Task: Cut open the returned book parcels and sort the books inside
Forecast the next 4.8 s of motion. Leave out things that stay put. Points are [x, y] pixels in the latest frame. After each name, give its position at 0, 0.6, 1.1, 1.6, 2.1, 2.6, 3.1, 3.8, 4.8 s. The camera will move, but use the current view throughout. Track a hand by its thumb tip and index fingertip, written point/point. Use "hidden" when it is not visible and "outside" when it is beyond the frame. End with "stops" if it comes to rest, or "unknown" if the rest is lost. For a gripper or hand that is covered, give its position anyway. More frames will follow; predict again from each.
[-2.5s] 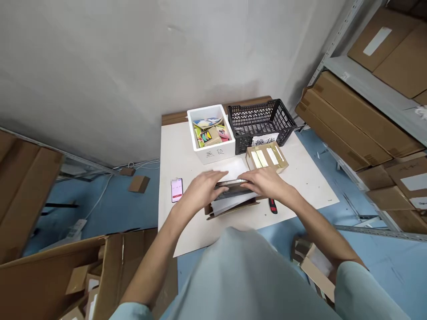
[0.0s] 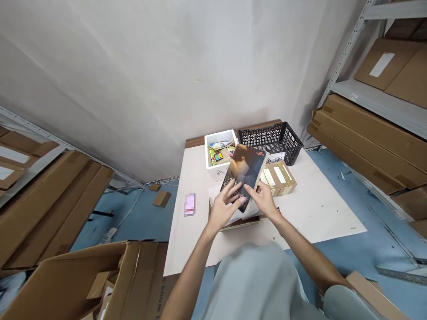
dark paperback book: [243, 176] [235, 175] [239, 191] [237, 178] [234, 175] [244, 210] [231, 165] [227, 147] [227, 147]
left hand: [245, 197]/[237, 179] [216, 190]/[212, 180] [207, 186]/[209, 190] [210, 184]/[212, 182] [209, 170]/[209, 180] [219, 208]/[221, 205] [214, 179]/[206, 168] [236, 214]/[232, 193] [232, 215]/[236, 210]
right hand: [243, 184]/[243, 184] [245, 186]/[242, 180] [247, 183]/[242, 176] [253, 176]/[248, 168] [247, 166]/[256, 179] [250, 207]/[248, 200] [238, 168]/[240, 156] [252, 201]/[246, 192] [247, 214]/[244, 211]

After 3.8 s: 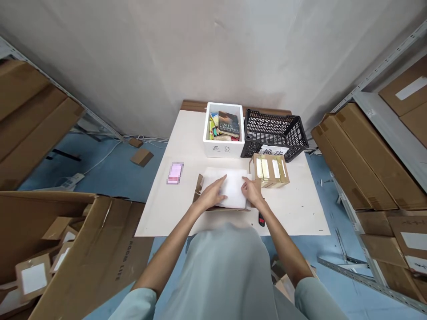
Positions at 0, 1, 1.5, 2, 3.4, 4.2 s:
open cardboard box: [222, 196] [222, 196] [231, 191] [227, 189] outside outside
white foam wrapping sheet: [228, 188] [231, 188] [230, 189] [230, 189] outside hidden
left hand: [225, 197]/[226, 175] [221, 197]/[226, 193] [212, 192]/[213, 188] [204, 195]/[201, 193] [350, 291]/[332, 278] [344, 288]/[332, 278]
right hand: [243, 188]/[240, 178] [237, 200]/[235, 197] [244, 193]/[242, 192] unknown

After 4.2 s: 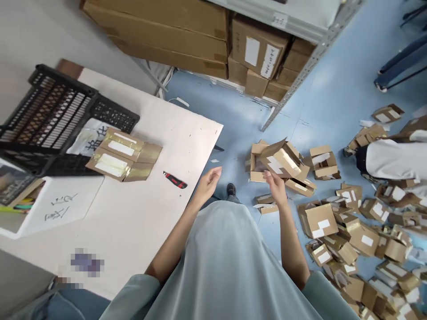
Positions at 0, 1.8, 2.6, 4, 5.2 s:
long yellow-taped cardboard parcel: [117, 167] [119, 213] [137, 226] [118, 234] [125, 226]
left hand: [221, 171]/[223, 169] [103, 249]/[104, 242] [136, 246]/[135, 238] [111, 256]/[118, 249] [121, 250]/[116, 238]
right hand: [268, 172]/[262, 172] [129, 199]/[141, 200] [157, 214]/[154, 211] [134, 212]/[135, 210] [149, 197]/[159, 192]

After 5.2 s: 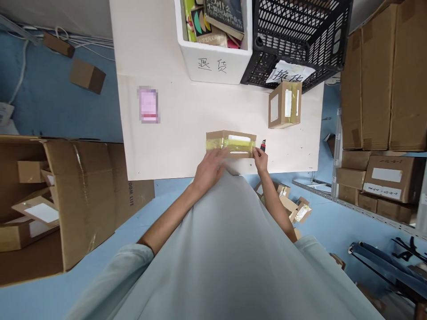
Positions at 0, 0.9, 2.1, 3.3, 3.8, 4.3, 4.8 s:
long yellow-taped cardboard parcel: [231, 145] [204, 145] [218, 151] [227, 147] [228, 149] [221, 148] [217, 148]
red and black utility knife: [263, 146] [263, 146] [263, 146] [263, 146] [263, 151] [242, 151] [209, 150]
left hand: [224, 162]/[226, 148] [179, 150]/[181, 149] [199, 158]/[197, 157] [275, 128]/[269, 120] [220, 141]/[216, 133] [201, 151]/[199, 145] [202, 153]/[204, 145]
right hand: [252, 146]/[250, 148] [214, 149]/[214, 147] [239, 155]/[235, 155] [278, 119]/[276, 117] [256, 153]/[263, 146] unknown

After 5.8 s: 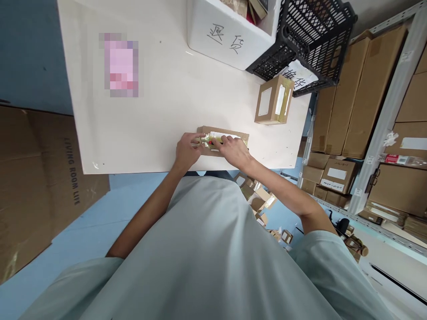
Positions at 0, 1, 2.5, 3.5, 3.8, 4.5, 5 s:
long yellow-taped cardboard parcel: [222, 142] [234, 143] [214, 146] [230, 146] [230, 146] [229, 148] [229, 142]
red and black utility knife: [218, 141] [261, 145] [253, 149] [232, 161] [223, 161] [218, 163] [248, 158]
left hand: [202, 145]/[204, 136] [221, 141]/[213, 140] [193, 142]/[185, 141] [217, 136]/[217, 134] [217, 137]/[216, 134] [217, 142]/[217, 137] [214, 136]/[214, 130]
right hand: [225, 144]/[216, 141] [261, 147]/[253, 146] [249, 148]/[242, 147] [230, 164]/[229, 152] [221, 165]/[219, 151] [210, 175]/[211, 160] [243, 160]/[244, 150]

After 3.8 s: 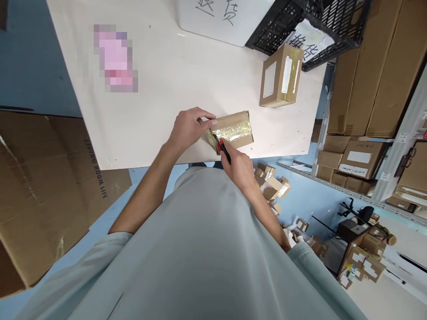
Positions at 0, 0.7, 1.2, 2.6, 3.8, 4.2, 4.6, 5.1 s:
long yellow-taped cardboard parcel: [230, 132] [230, 134] [229, 128] [227, 127] [232, 132] [232, 133] [231, 130] [214, 128]
red and black utility knife: [223, 148] [219, 151] [249, 143] [249, 128] [252, 138] [252, 138] [254, 137] [257, 137]
left hand: [216, 123]/[215, 120] [217, 129]/[217, 124] [213, 122]/[213, 116] [246, 130]/[246, 125] [246, 136]/[242, 129] [245, 136]/[241, 130] [246, 134]/[242, 128] [223, 133]/[223, 125]
right hand: [223, 153]/[220, 139] [212, 164]/[213, 149] [246, 146]/[246, 135] [253, 136]/[250, 127] [257, 142]/[252, 134] [259, 146]/[251, 133] [251, 144]/[247, 132] [255, 138]/[252, 132]

